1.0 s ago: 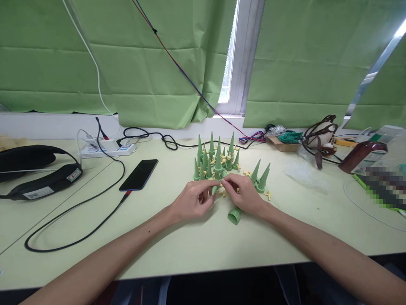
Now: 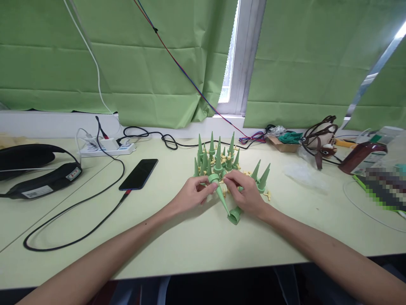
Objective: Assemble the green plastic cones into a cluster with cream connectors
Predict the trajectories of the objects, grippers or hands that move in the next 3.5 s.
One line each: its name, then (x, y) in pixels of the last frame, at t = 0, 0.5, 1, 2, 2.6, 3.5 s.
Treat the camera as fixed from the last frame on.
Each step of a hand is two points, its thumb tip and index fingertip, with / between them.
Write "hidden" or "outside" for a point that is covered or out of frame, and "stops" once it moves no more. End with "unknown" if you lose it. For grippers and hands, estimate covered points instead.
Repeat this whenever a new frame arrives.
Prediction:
left hand: (218, 184)/(212, 194) (217, 191)/(216, 184) (209, 191)/(219, 185) (214, 180)/(207, 198) (220, 193)/(213, 193) (215, 190)/(216, 181)

